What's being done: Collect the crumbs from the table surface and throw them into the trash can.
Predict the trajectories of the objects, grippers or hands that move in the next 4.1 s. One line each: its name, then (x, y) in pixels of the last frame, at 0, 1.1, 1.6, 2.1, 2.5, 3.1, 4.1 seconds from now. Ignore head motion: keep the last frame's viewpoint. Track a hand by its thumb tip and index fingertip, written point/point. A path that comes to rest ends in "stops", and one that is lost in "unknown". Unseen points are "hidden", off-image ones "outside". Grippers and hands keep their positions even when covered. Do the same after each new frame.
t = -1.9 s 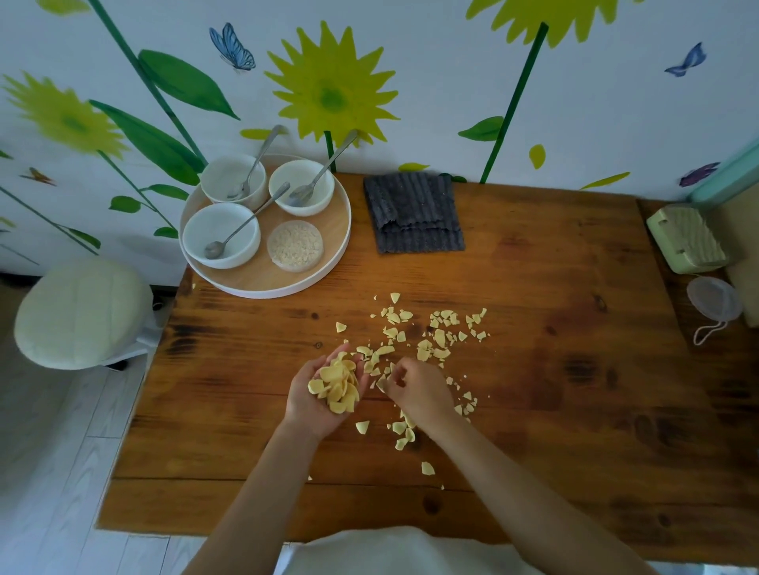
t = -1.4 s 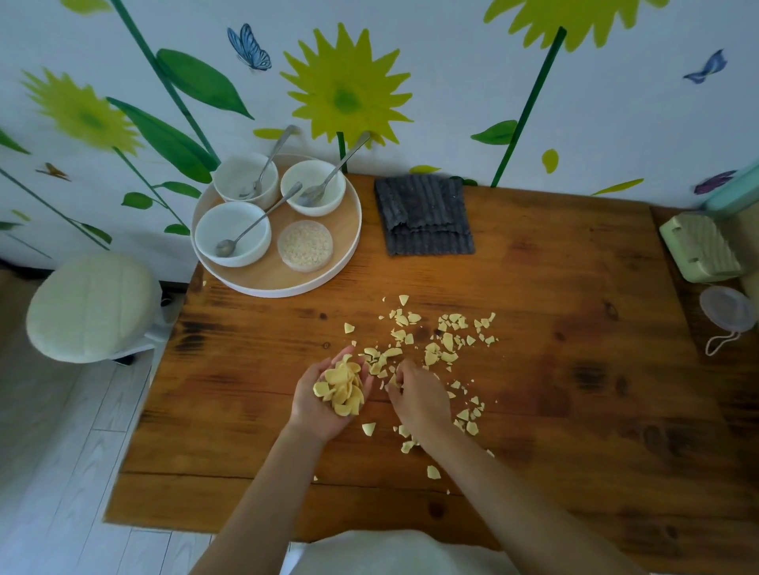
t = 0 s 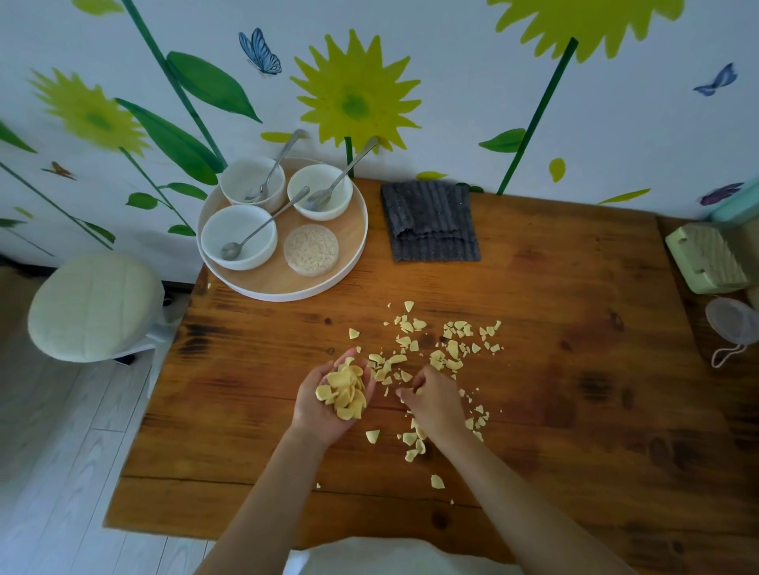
handful of yellow crumbs: (343, 390) (346, 386) (342, 388) (338, 387) (347, 386) (343, 396) (341, 406)
left hand: (339, 361)/(359, 349) (342, 359)/(362, 347) (340, 361)/(360, 348) (335, 361)/(356, 348) (345, 358)/(364, 346) (342, 368)/(361, 354) (337, 377)/(357, 364)
right hand: (396, 385)/(412, 384) (420, 367)/(421, 375) (402, 348)/(400, 350) (397, 346)/(397, 349) (451, 360)/(452, 369) (372, 434)/(379, 419) (365, 438)/(371, 431)

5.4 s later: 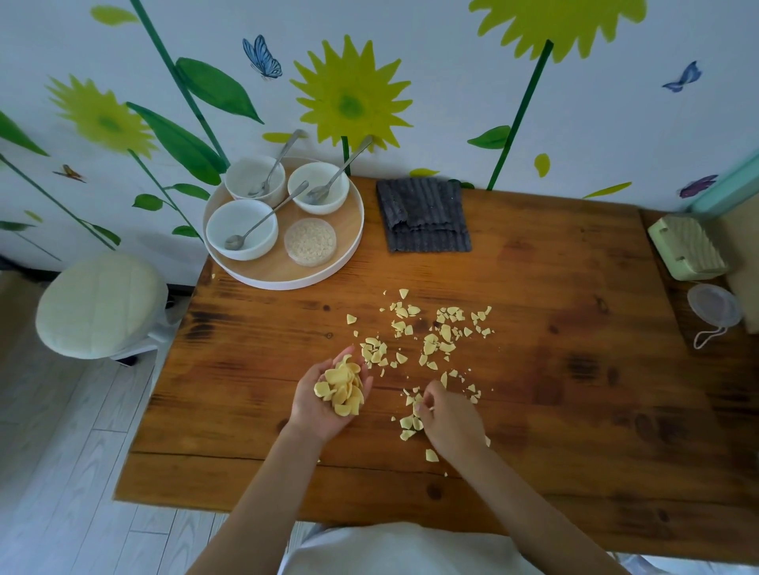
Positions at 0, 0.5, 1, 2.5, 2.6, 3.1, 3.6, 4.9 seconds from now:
handful of yellow crumbs: (342, 387) (346, 385) (383, 367) outside outside (68, 417) (133, 419) (27, 459)
left hand: (339, 361)/(358, 347) (341, 359)/(360, 344) (371, 343)/(385, 325) outside outside (78, 409)/(82, 395) (119, 413)/(141, 411) outside
right hand: (418, 394)/(423, 395) (430, 353)/(431, 361) (437, 332)/(425, 321) (13, 446)/outside (22, 430)/outside (106, 396)/(80, 401) (170, 386)/(179, 400) (125, 339)/(129, 357)

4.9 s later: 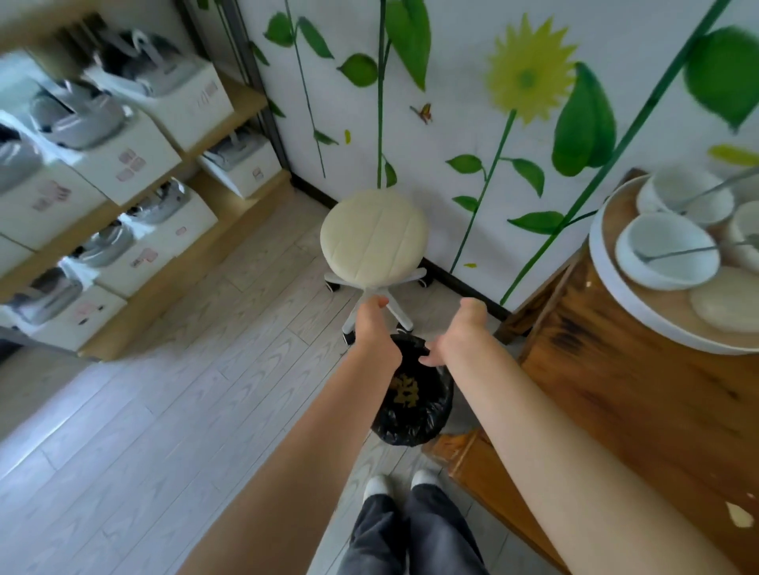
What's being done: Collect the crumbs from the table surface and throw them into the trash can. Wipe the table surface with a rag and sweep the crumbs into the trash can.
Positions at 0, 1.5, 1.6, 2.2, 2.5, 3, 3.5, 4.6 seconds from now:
left hand: (400, 303)/(387, 313) outside outside outside outside outside outside outside
right hand: (460, 299)/(438, 313) outside outside outside outside outside outside outside

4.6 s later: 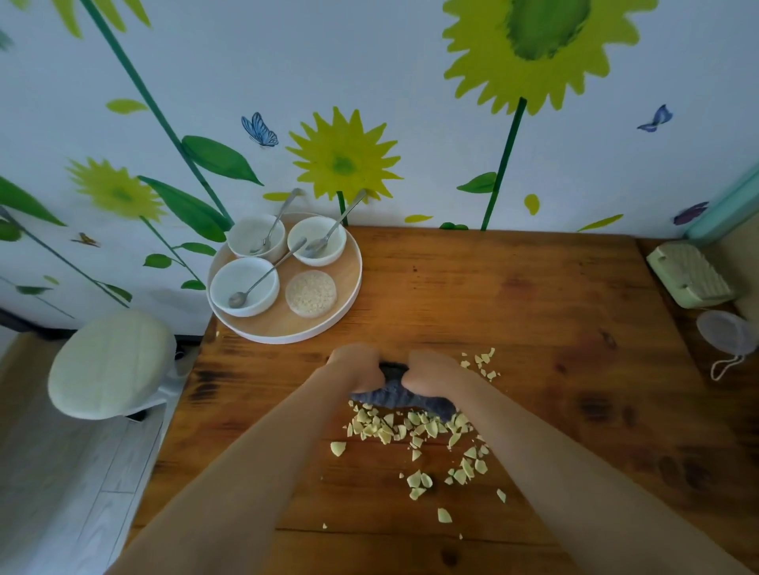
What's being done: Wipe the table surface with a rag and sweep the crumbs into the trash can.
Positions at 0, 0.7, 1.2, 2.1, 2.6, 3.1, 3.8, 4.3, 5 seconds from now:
dark gray rag: (398, 391) (488, 281) (514, 349) (422, 409) (334, 423) (378, 391) (569, 464) (527, 510) (318, 473)
loose small yellow crumbs: (412, 432) (430, 434) (430, 434) (394, 436) (309, 446) (308, 434) (308, 434) (308, 434) (278, 453)
left hand: (377, 372)/(371, 378) (455, 266)/(461, 273) (479, 323)/(484, 325) (400, 372)/(426, 379) (314, 385)/(347, 386) (354, 350)/(372, 358) (533, 422)/(556, 427) (502, 441)/(528, 455) (326, 413)/(354, 429)
right hand: (415, 377)/(417, 383) (499, 266)/(508, 276) (528, 344)/(531, 334) (432, 404)/(433, 403) (348, 419)/(345, 417) (398, 380)/(396, 375) (580, 446)/(574, 455) (533, 504)/(523, 497) (330, 477)/(334, 465)

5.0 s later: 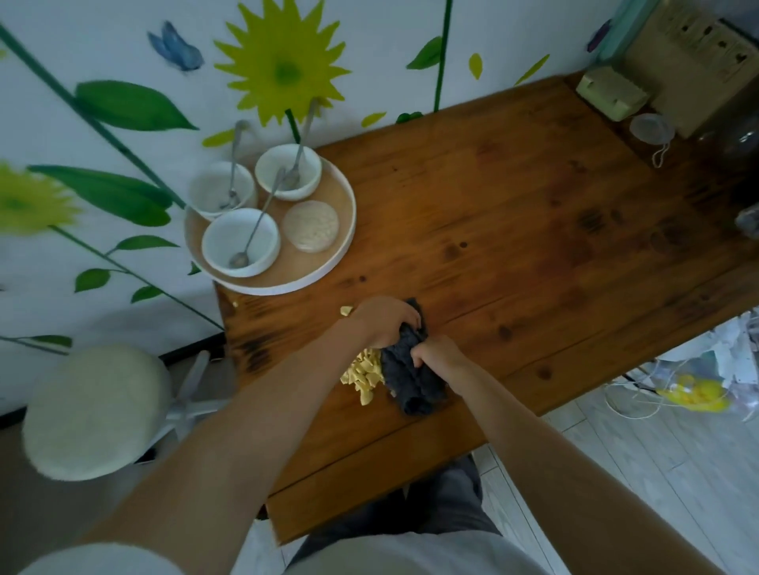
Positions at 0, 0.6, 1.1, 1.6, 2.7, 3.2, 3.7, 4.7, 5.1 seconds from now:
dark gray rag: (409, 368) (399, 344) (404, 276) (348, 341) (433, 327) (410, 394) (388, 372) (230, 314) (246, 321)
loose small yellow crumbs: (364, 371) (343, 373) (343, 373) (341, 385) stops
left hand: (389, 319)/(416, 323) (355, 313)/(383, 304) (355, 259)/(380, 247) (303, 339)/(325, 319) (384, 315)/(406, 304) (377, 351)/(404, 347) (342, 350)/(368, 344) (204, 331)/(206, 292) (241, 341)/(234, 296)
right hand: (420, 366)/(426, 349) (408, 334)/(405, 313) (416, 264)/(415, 241) (355, 324)/(350, 329) (449, 312)/(454, 310) (422, 397)/(425, 394) (400, 356)/(398, 362) (264, 332)/(250, 309) (261, 332)/(253, 317)

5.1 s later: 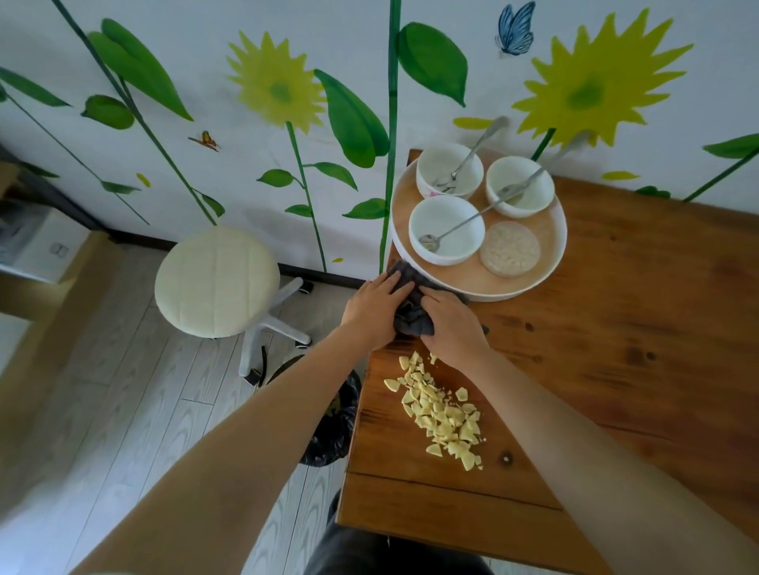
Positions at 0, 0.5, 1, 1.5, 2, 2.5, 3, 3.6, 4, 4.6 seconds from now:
dark gray rag: (412, 303) (440, 351) (469, 354) (524, 412) (475, 425) (494, 395) (536, 435) (520, 463) (537, 460) (537, 460)
loose small yellow crumbs: (440, 411) (439, 411) (453, 438) (453, 438) (438, 440) (421, 424) stops
left hand: (397, 319)/(413, 275) (412, 343)/(420, 341) (446, 347)/(457, 341) (511, 396)/(513, 403) (464, 386)/(488, 392) (463, 381)/(494, 377) (492, 445)/(548, 416) (520, 490)/(536, 427) (334, 452)/(337, 391) (180, 435)/(186, 380)
right hand: (421, 323)/(417, 303) (447, 370)/(448, 364) (486, 376)/(488, 373) (535, 444)/(560, 451) (473, 448)/(482, 458) (504, 432)/(514, 433) (575, 481)/(565, 439) (544, 471)/(547, 423) (364, 447)/(364, 398) (216, 428)/(236, 386)

